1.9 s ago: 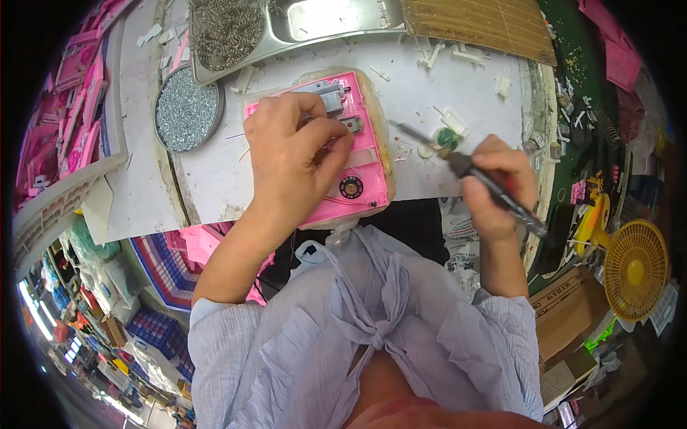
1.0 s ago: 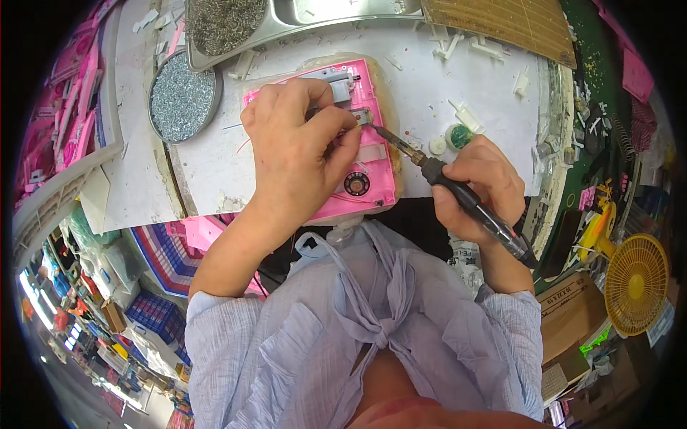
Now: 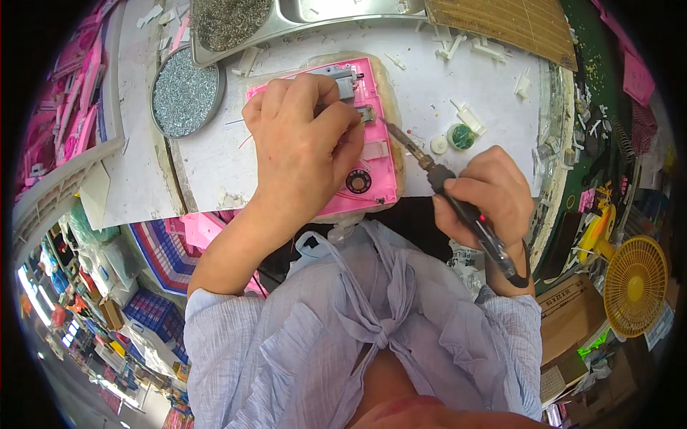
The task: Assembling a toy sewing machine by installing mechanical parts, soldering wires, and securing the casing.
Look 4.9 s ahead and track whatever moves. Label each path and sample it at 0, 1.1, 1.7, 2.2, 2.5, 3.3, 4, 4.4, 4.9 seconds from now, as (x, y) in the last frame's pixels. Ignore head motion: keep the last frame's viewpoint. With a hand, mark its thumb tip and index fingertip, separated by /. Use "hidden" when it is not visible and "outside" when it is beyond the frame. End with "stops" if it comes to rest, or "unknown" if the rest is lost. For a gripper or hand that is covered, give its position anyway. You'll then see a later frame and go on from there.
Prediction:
black soldering iron: (456, 197) (461, 181) (448, 179) (444, 184) (444, 183) (456, 182) (458, 180) (464, 168) (389, 83)
thin blue wire: (235, 121) (235, 121) (235, 121) (235, 121) (235, 121) (235, 121) (235, 121) (278, 124) (317, 110)
left hand: (352, 129)/(347, 125) (351, 123)/(354, 112) (349, 123)/(352, 112) (354, 126)/(353, 116) (350, 126)/(355, 114) (352, 124)/(353, 114) (347, 128)/(346, 105) (261, 145)/(253, 143) (312, 109)/(310, 100)
right hand: (436, 185)/(450, 179) (440, 174)/(461, 161) (430, 172)/(446, 160) (423, 176)/(439, 166) (426, 175)/(440, 167) (438, 176)/(457, 166) (439, 173)/(459, 162) (446, 162)/(470, 150) (343, 118)/(355, 43)

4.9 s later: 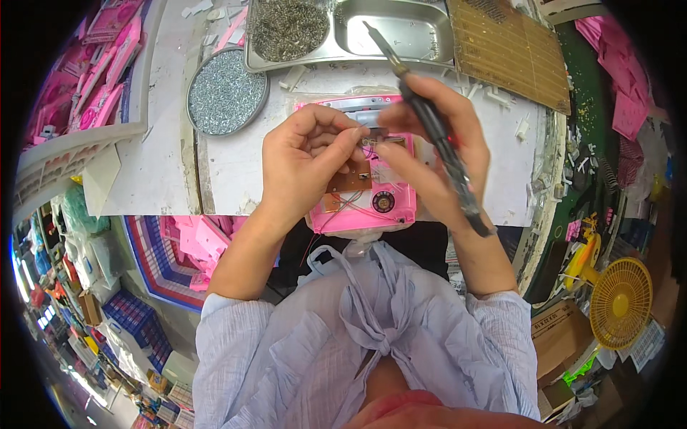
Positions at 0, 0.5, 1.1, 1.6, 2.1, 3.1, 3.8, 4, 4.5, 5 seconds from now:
black soldering iron: (429, 120) (406, 116) (446, 188) (432, 189) (433, 188) (447, 182) (438, 174) (436, 173) (441, 178) (471, 183)
left hand: (353, 132)/(352, 124) (346, 136)/(344, 127) (348, 139)/(342, 138) (349, 137)/(341, 135) stops
right hand: (388, 144)/(408, 83) (365, 128)/(382, 70) (425, 191)/(443, 165) (414, 190)/(423, 174) (413, 189)/(421, 174) (430, 186)/(442, 166) (425, 179)/(429, 155) (422, 176)/(425, 153) (427, 180)/(434, 158) (460, 186)/(475, 165)

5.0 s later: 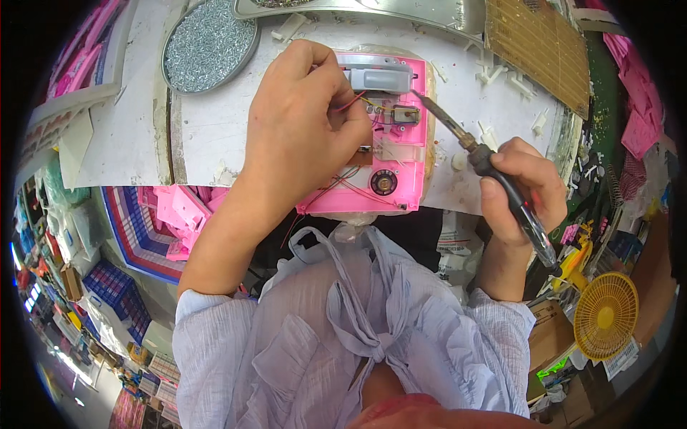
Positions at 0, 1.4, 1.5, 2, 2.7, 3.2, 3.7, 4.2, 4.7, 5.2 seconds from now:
black soldering iron: (494, 176) (504, 226) (487, 226) (471, 218) (470, 215) (487, 221) (469, 214) (503, 218) (485, 219) (473, 217)
left hand: (344, 103)/(337, 97) (373, 168)/(376, 159) (370, 169)/(374, 160) (362, 168)/(379, 156) (369, 169)/(375, 157) (362, 168)/(377, 155) (362, 168)/(376, 157) (364, 168)/(374, 157) (365, 171)/(377, 163) (364, 175)/(377, 165)
right hand: (479, 176)/(501, 156) (491, 226)/(501, 201) (472, 224)/(476, 207) (451, 215)/(453, 202) (448, 212)/(449, 198) (469, 218)/(474, 202) (448, 208)/(449, 193) (498, 212)/(497, 188) (466, 212)/(468, 194) (450, 210)/(453, 194)

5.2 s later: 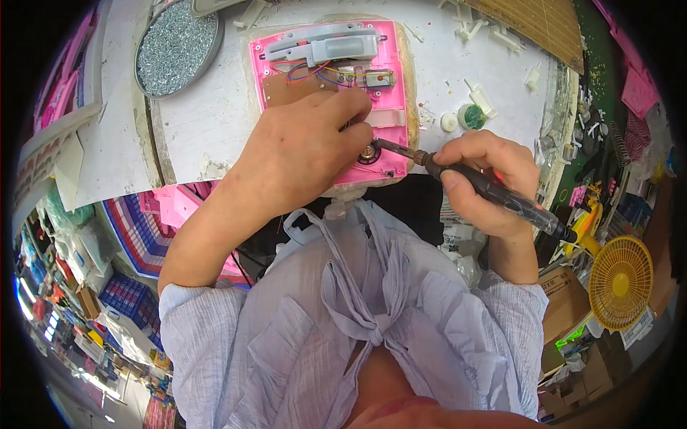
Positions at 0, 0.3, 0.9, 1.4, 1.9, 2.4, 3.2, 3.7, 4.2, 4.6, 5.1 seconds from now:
black soldering iron: (467, 179) (466, 181) (524, 186) (589, 234) (629, 166) (629, 166) (629, 166) (629, 166) (629, 166) (629, 166) hidden
left hand: (347, 148)/(358, 135) (347, 149)/(358, 136) (336, 141)/(352, 120) (317, 146)/(337, 127) (314, 152)/(334, 135) (331, 161)/(356, 130) (358, 109)/(366, 82) (335, 99)/(338, 82) (334, 91)/(357, 64) (341, 100)/(363, 77) (326, 98)/(377, 59)
right hand: (441, 174)/(442, 156) (444, 179)/(445, 156) (521, 184)/(529, 156) (588, 203)/(594, 195) (620, 171)/(613, 161) (409, 97)/(418, 87) (391, 102)/(400, 94) (370, 165)/(379, 155) (583, 18)/(585, 19) (618, 56)/(618, 58) unknown

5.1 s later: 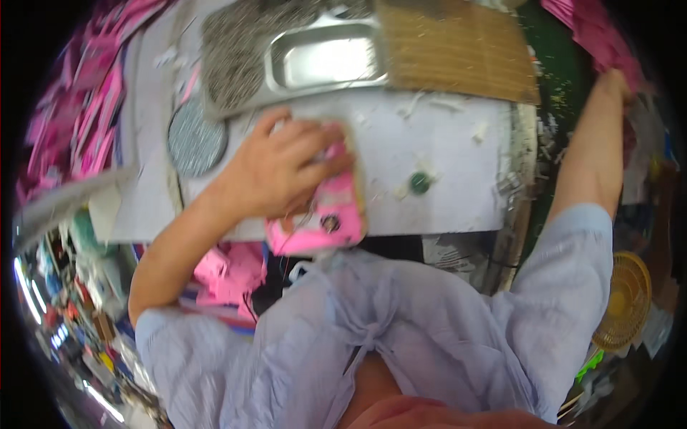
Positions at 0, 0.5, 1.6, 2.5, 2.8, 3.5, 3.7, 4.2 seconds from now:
pink plastic back cover: (614, 56) (289, 139) (308, 187) (310, 187) (307, 188) (301, 195) stops
left hand: (304, 187)/(333, 156) (313, 214)/(304, 159) (293, 225)/(256, 182) (292, 232)/(266, 195) (293, 225)/(286, 194) (264, 204)/(261, 181) (205, 151)/(199, 148) (212, 150)/(205, 157)
right hand: (606, 57)/(602, 56) (409, 188)/(374, 181) (356, 217)/(334, 174) (359, 220)/(342, 176) (357, 221)/(339, 175) (271, 121)/(267, 111) (216, 124)/(219, 119) (295, 109)/(287, 103)

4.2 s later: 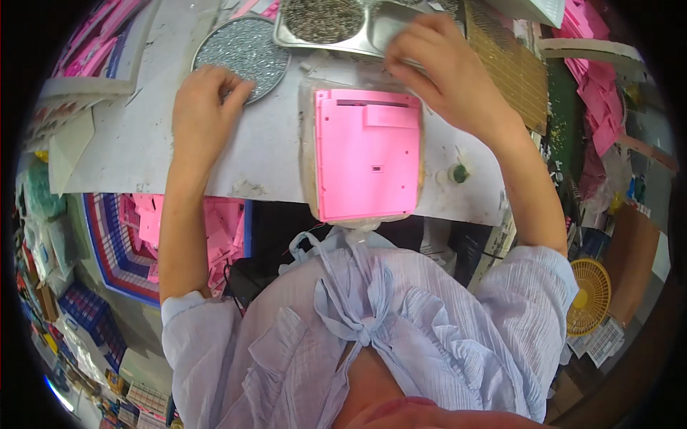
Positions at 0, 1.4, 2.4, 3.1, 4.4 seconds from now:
left hand: (249, 81)/(234, 86) (233, 74)/(228, 70) (255, 123)/(247, 120) (363, 200)/(361, 194) (396, 205)/(401, 187)
right hand: (391, 67)/(387, 59) (244, 28)/(241, 20) (410, 182)/(415, 177) unknown

